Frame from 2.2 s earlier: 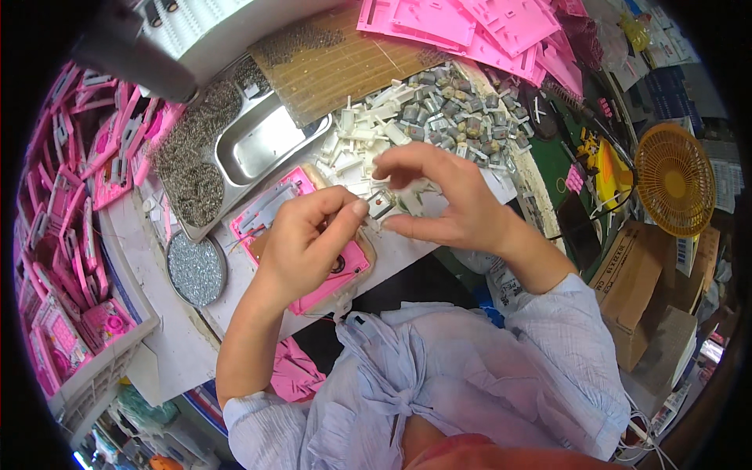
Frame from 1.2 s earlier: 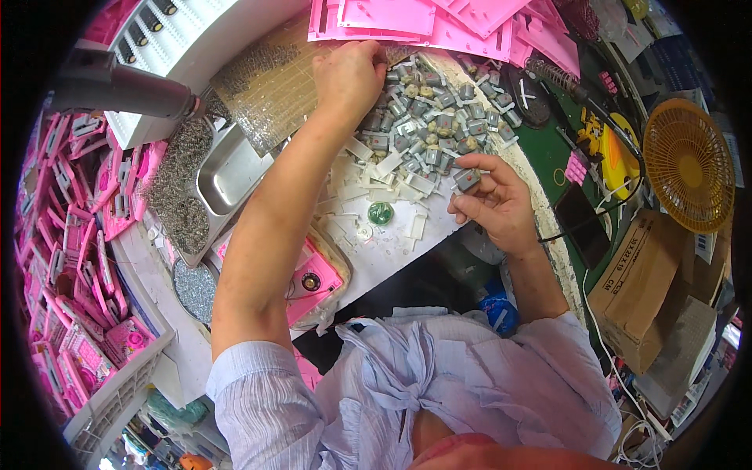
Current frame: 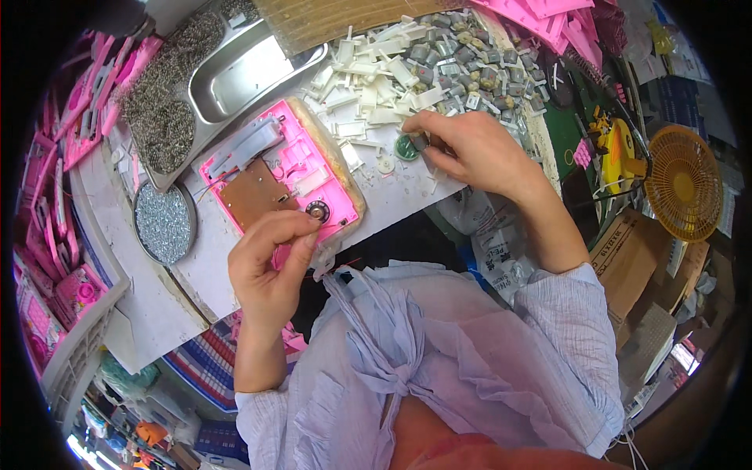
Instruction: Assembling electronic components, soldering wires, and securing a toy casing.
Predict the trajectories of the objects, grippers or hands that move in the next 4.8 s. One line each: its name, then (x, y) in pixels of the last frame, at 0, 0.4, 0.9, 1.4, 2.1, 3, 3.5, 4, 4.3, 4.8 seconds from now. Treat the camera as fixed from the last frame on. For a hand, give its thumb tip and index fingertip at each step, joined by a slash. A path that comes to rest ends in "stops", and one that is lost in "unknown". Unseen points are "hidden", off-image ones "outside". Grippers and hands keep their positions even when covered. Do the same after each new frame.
small grey motor: (418, 141) (397, 164) (363, 204) (356, 217) (338, 235) (351, 174) (311, 163) (304, 148) stops
left hand: (311, 236)/(309, 225) (328, 244)/(325, 237) (354, 235)/(338, 217) (343, 238)/(326, 224) (326, 243)/(314, 237) (299, 184)/(279, 171) (300, 231)/(293, 213) (250, 200)/(244, 193) stops
right hand: (429, 149)/(410, 130) (426, 150)/(408, 132) (373, 220)/(349, 182) (361, 232)/(344, 181) (352, 245)/(336, 224) (369, 182)/(355, 161) (330, 161)/(315, 144) (317, 148)/(301, 133) (318, 149)/(307, 136) (320, 150)/(302, 132)

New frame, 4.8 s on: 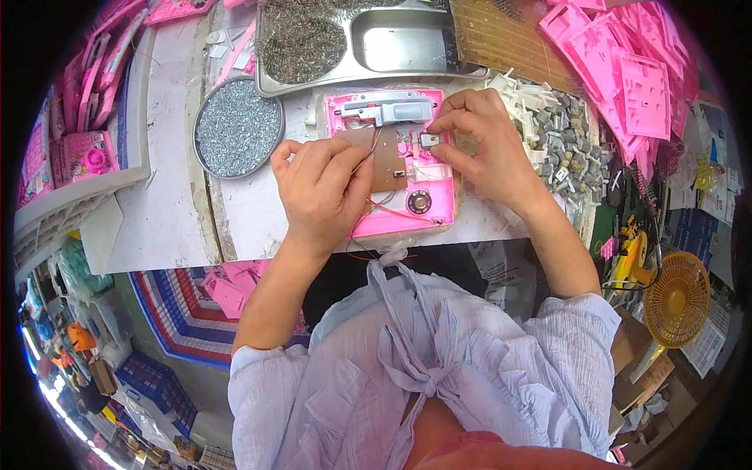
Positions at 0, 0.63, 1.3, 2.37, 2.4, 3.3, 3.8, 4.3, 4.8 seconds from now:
black soldering iron: hidden hidden hidden (654, 260) (654, 262) (516, 210) (515, 210) (528, 211) (519, 200)
blue and yellow wires: (375, 139) (360, 154) (424, 136) (428, 132) (428, 131) (429, 132) (428, 131) (428, 132) hidden
left hand: (364, 159)/(365, 150) (357, 162)/(354, 148) (414, 138)/(417, 128) (422, 151)/(420, 143) (421, 152)/(419, 144) (420, 154)/(419, 146) (419, 153)/(418, 146) (419, 151)/(420, 143) (420, 145)/(422, 139)
right hand: (440, 149)/(435, 126) (392, 144)/(388, 132) (430, 142)/(434, 131) (662, 264)/(657, 258) (661, 275)/(658, 268) (489, 207)/(505, 187) (489, 207)/(504, 189) (508, 210)/(523, 190) (495, 199)/(511, 179)

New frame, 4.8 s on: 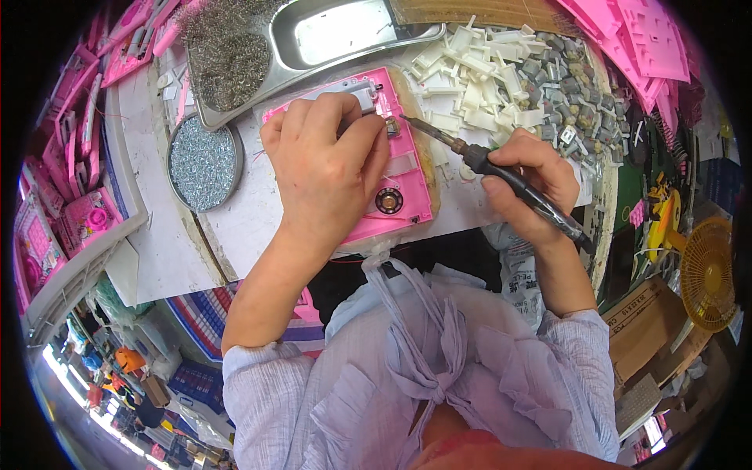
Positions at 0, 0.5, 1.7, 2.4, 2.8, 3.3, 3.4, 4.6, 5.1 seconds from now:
black soldering iron: (509, 180) (498, 180) (524, 189) (524, 176) (439, 118) (389, 95) (387, 98) (454, 188) (461, 181)
left hand: (379, 135)/(376, 129) (377, 135)/(377, 126) (380, 134)/(380, 125) (288, 156)/(281, 144) (333, 129)/(331, 119) (334, 128)/(335, 121) (331, 129)/(332, 126) (335, 134)/(326, 132) (337, 134)/(327, 133)
right hand: (479, 182)/(493, 155) (467, 180)/(480, 157) (499, 188)/(517, 165) (499, 179)/(517, 148) (392, 141)/(396, 75) (341, 113)/(332, 49) (351, 116)/(338, 62) (422, 182)/(425, 161) (435, 179)/(432, 161)

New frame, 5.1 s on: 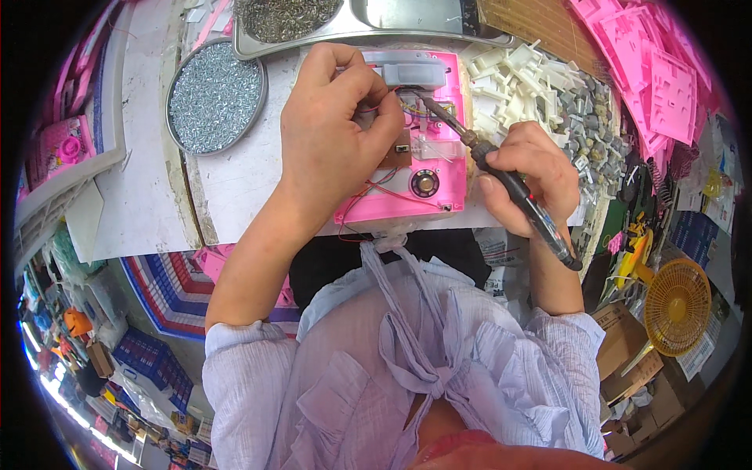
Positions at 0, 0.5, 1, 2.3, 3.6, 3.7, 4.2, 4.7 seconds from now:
black soldering iron: (508, 180) (500, 171) (502, 166) (509, 175) (563, 183) (577, 213) (528, 211) (523, 210)
left hand: (388, 101)/(379, 97) (386, 99)/(379, 97) (389, 100)/(379, 97) (388, 100)/(381, 97) (415, 147)/(424, 137) (411, 157)/(421, 147) (402, 169)/(414, 157) (402, 169)/(413, 156)
right hand: (477, 172)/(490, 155) (473, 161)/(480, 143) (470, 156)/(482, 135) (476, 168)/(495, 147) (539, 187)/(563, 153) (553, 215)/(566, 183) (506, 213)/(509, 192) (497, 207)/(501, 187)

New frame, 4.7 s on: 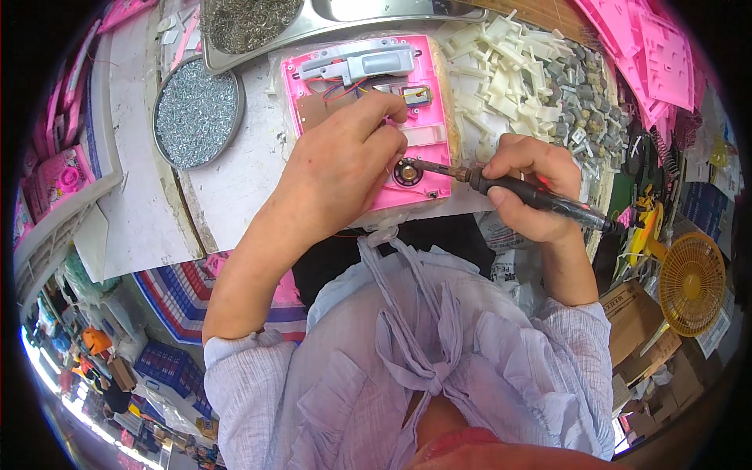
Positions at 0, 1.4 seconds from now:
black soldering iron: (515, 190) (530, 192)
right hand: (487, 190)/(488, 168) (510, 196)/(513, 172)

